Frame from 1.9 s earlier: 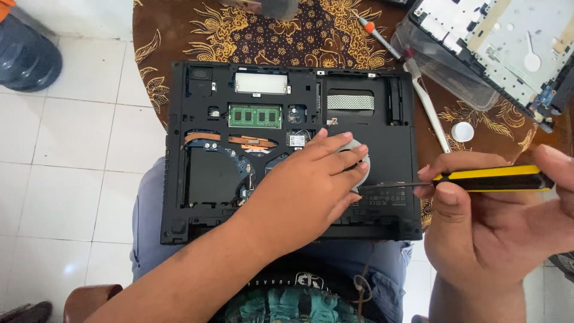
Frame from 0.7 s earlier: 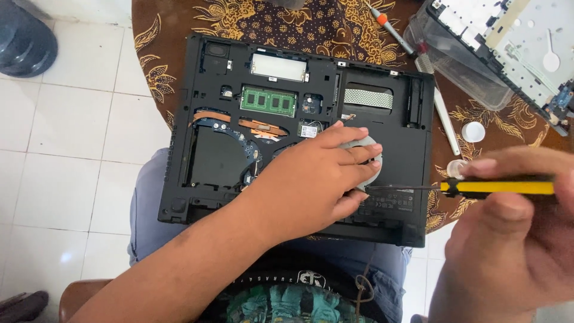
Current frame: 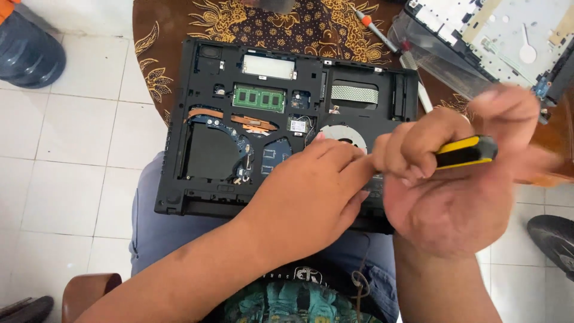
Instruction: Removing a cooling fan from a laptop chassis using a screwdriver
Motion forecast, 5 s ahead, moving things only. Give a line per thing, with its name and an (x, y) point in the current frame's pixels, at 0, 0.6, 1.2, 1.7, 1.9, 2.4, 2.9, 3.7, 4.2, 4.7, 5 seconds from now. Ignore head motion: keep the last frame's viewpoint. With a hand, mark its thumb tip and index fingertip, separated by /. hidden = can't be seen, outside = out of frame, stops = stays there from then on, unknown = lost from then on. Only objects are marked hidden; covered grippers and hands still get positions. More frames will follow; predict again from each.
silver and black laptop cooling fan: (343, 145) (351, 156) (347, 151) (347, 150) (348, 150) (347, 151) (343, 150) (343, 150) (344, 148) (343, 147) (339, 146)
yellow-striped black screwdriver with dark shaft: (444, 157) (429, 162) (435, 161) (432, 158) (419, 162) (412, 180) (419, 169) (432, 154) (412, 163) (421, 164) (423, 161)
left hand: (360, 189)/(369, 173) (372, 182)/(378, 163) (368, 176)/(373, 179) (362, 180)/(366, 174) (361, 178)/(358, 179) (335, 172)/(364, 167) (341, 183)/(360, 172) (351, 178)/(366, 176) (362, 187)/(360, 172) (365, 188)/(364, 176) (350, 179)/(369, 181)
right hand: (524, 133)/(474, 120) (487, 130)/(424, 150) (488, 168)/(469, 125) (503, 150)/(434, 124) (440, 163)/(435, 133) (461, 189)/(456, 136) (436, 125)/(462, 133) (474, 141)/(474, 128) (445, 177)/(437, 140) (494, 151)/(409, 151) (486, 149)/(409, 150)

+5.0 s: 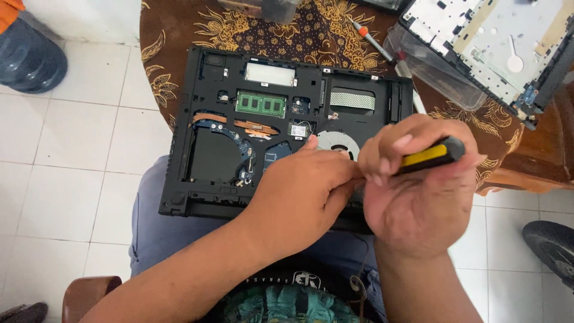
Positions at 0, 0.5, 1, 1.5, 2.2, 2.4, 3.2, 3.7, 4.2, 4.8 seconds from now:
silver and black laptop cooling fan: (337, 149) (337, 151) (334, 156) (337, 163) (350, 212) (324, 234) (287, 208) (231, 222) (220, 227) (219, 240)
yellow-striped black screwdriver with dark shaft: (415, 161) (392, 160) (403, 165) (396, 165) hidden hidden hidden hidden hidden hidden
yellow-dotted black screwdriver with long silver shaft: hidden hidden hidden hidden (444, 213) (409, 220) (417, 213) (405, 212) (383, 236) (378, 239)
left hand: (348, 181)/(365, 183) (362, 187)/(348, 181) (358, 187)/(359, 183) (346, 215)/(347, 172) (344, 223)/(343, 205) (319, 212)/(336, 217) (299, 223)/(309, 169) (257, 234)/(237, 204) (244, 235)/(227, 217) (242, 252)/(231, 231)
right hand: (472, 150)/(403, 152) (419, 162)/(420, 135) (441, 130)/(402, 158) (440, 156)/(434, 135) (496, 211)/(502, 205) (443, 239)/(443, 207) (436, 239)/(436, 217) (428, 236)/(421, 199) (401, 253)/(389, 211) (391, 248)/(385, 218)

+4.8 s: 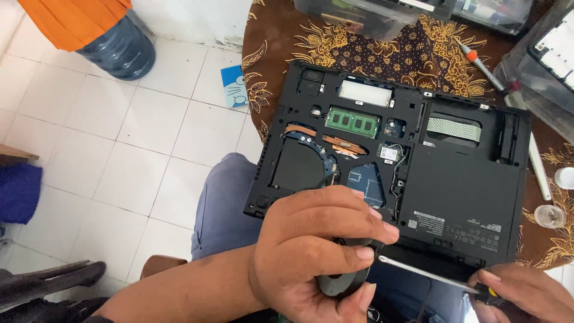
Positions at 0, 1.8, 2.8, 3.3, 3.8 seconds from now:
silver and black laptop cooling fan: (345, 267) (349, 289) (357, 311) stops
yellow-dotted black screwdriver with long silver shaft: (462, 285) (470, 307) stops
left hand: (369, 286)/(362, 261) (376, 301)/(358, 280) outside/(366, 300) (375, 322)/(365, 301) (377, 319)/(357, 300)
right hand: (477, 299)/(476, 264) (524, 309)/(512, 292) (500, 288)/(500, 300) (509, 299)/(500, 286) (491, 306)/(497, 281)

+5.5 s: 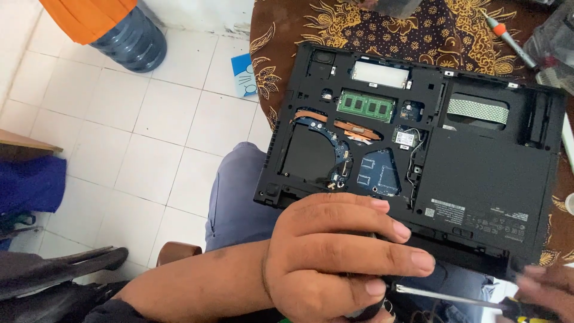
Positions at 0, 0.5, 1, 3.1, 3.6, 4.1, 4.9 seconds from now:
silver and black laptop cooling fan: (366, 301) (371, 297) (374, 303) (368, 297) (369, 293) (453, 241) (475, 195)
yellow-dotted black screwdriver with long silver shaft: (486, 304) (485, 308) (484, 311) hidden hidden outside (534, 252)
left hand: outside/(372, 289) (390, 318)/(376, 289) (395, 317)/(377, 293) (401, 308)/(374, 290) (402, 300)/(371, 284) (478, 252)/(462, 221) (493, 223)/(491, 171)

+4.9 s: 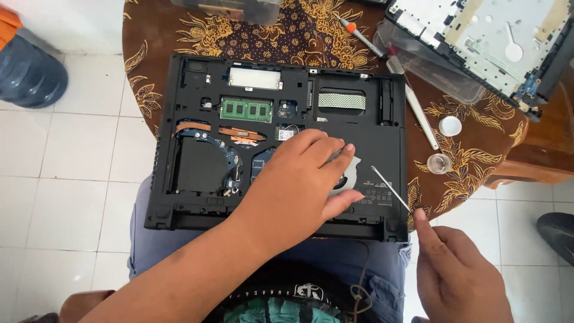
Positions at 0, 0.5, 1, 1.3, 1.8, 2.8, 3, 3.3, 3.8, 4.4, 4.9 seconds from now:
silver and black laptop cooling fan: (343, 174) (345, 174) (346, 174) (346, 173) (346, 181) (184, 250) (202, 246) (214, 247) (214, 246) (216, 244) (221, 247)
yellow-dotted black screwdriver with long silver shaft: (410, 211) (400, 209) (399, 209) (402, 211) (410, 211) (431, 206) (427, 219) (416, 226) (413, 228) (403, 227) (400, 230)
left hand: (359, 196)/(350, 151) (360, 196)/(350, 150) (359, 196)/(350, 149) (359, 195)/(350, 150) (363, 202)/(358, 153) (212, 320)/(194, 247) (227, 316)/(214, 246) (234, 313)/(229, 247) (231, 313)/(229, 246) (235, 311)/(233, 242) (235, 310)/(236, 245)
right hand: (432, 251)/(418, 214) (431, 248)/(409, 211) (436, 260)/(408, 210) (425, 317)/(409, 212) (437, 274)/(421, 214) (457, 214)/(456, 201) (456, 236)/(446, 202) (439, 241)/(428, 205) (435, 242)/(426, 214) (425, 232)/(418, 208) (410, 227)/(418, 228)

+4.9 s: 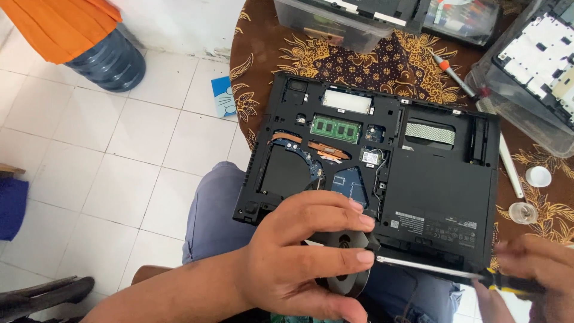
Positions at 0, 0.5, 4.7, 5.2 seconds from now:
silver and black laptop cooling fan: (345, 258) (344, 262) (355, 269) (356, 269)
yellow-dotted black screwdriver with long silver shaft: (471, 275) (465, 277) (472, 297) hidden
left hand: (358, 320)/(364, 261) (359, 321)/(366, 263) (354, 321)/(365, 285) (355, 322)/(365, 285)
right hand: (484, 275)/(492, 278) (509, 285)/(494, 256) (505, 289)/(505, 267) unknown

